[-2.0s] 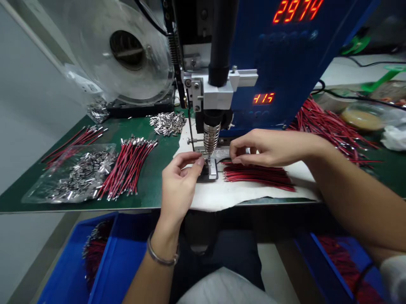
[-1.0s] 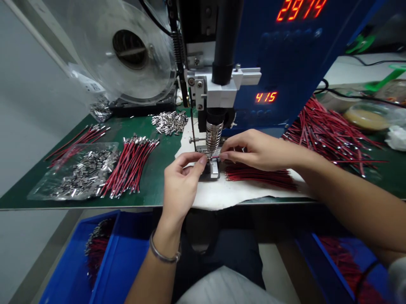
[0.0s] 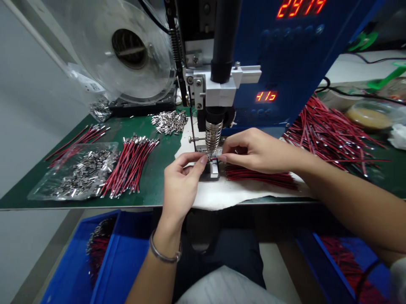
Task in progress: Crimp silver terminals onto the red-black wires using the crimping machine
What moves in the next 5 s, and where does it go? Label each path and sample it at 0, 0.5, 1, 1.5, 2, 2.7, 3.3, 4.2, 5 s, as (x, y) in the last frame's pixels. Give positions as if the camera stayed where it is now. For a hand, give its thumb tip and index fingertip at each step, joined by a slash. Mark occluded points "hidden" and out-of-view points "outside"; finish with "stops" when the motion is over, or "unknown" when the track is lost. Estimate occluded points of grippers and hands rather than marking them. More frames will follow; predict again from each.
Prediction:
left hand: (208, 158)/(206, 157) (208, 158)/(207, 159) (208, 158)/(206, 159) (208, 159)/(207, 160) (208, 158)/(207, 159) (208, 158)/(207, 159) (208, 159)/(206, 161) (206, 160)/(203, 163) (198, 154)/(197, 160)

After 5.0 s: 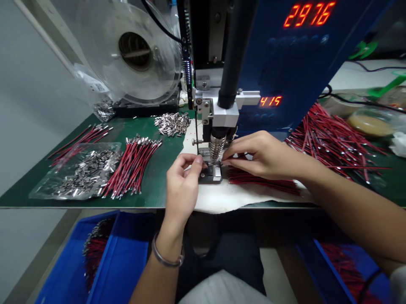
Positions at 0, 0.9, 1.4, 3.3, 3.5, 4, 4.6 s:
silver terminal: hidden hidden hidden (99, 169) (98, 154) (197, 148) (210, 158)
left hand: (202, 157)/(201, 163) (199, 155)/(201, 167) (194, 156)/(200, 170) (102, 167)/(90, 169) (101, 154)/(92, 152) (197, 148)/(197, 141) (209, 160)/(209, 157)
right hand: (229, 163)/(222, 166) (226, 162)/(221, 165) (230, 167)/(226, 169) (245, 165)/(243, 169) (246, 167)/(242, 170) (241, 166)/(234, 169) (227, 162)/(224, 163)

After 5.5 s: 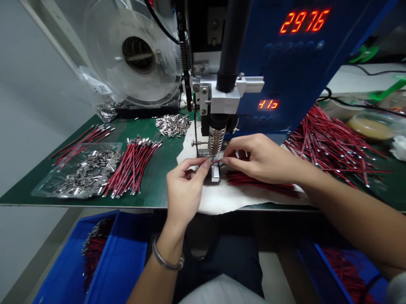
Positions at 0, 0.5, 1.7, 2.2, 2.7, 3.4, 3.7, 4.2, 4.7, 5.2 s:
left hand: (210, 162)/(209, 161) (209, 163)/(209, 161) (209, 163)/(208, 162) (209, 164)/(209, 161) (209, 163)/(208, 161) (208, 163)/(208, 163) (209, 163)/(209, 163) (209, 164)/(209, 165) (201, 159)/(204, 165) (200, 158)/(203, 167)

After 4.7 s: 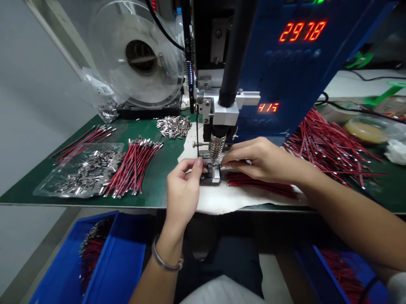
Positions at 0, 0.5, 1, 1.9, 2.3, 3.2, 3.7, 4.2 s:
red-black wire: (225, 163) (225, 164) (225, 163) (242, 206) (134, 165) hidden hidden hidden
silver terminal: (211, 165) (211, 166) (211, 166) (210, 189) (137, 131) hidden hidden hidden
silver terminal: hidden hidden hidden hidden hidden hidden (100, 173) (85, 153)
left hand: (202, 160)/(205, 166) (202, 159)/(204, 168) (201, 159)/(204, 168) (235, 201)/(240, 200) (138, 155)/(132, 154) unknown
right hand: (230, 166)/(222, 169) (230, 166)/(222, 170) (230, 167)/(222, 170) (225, 197)/(222, 198) (239, 166)/(237, 169) (236, 172)/(235, 173) (232, 167)/(231, 168) (233, 164)/(227, 166)

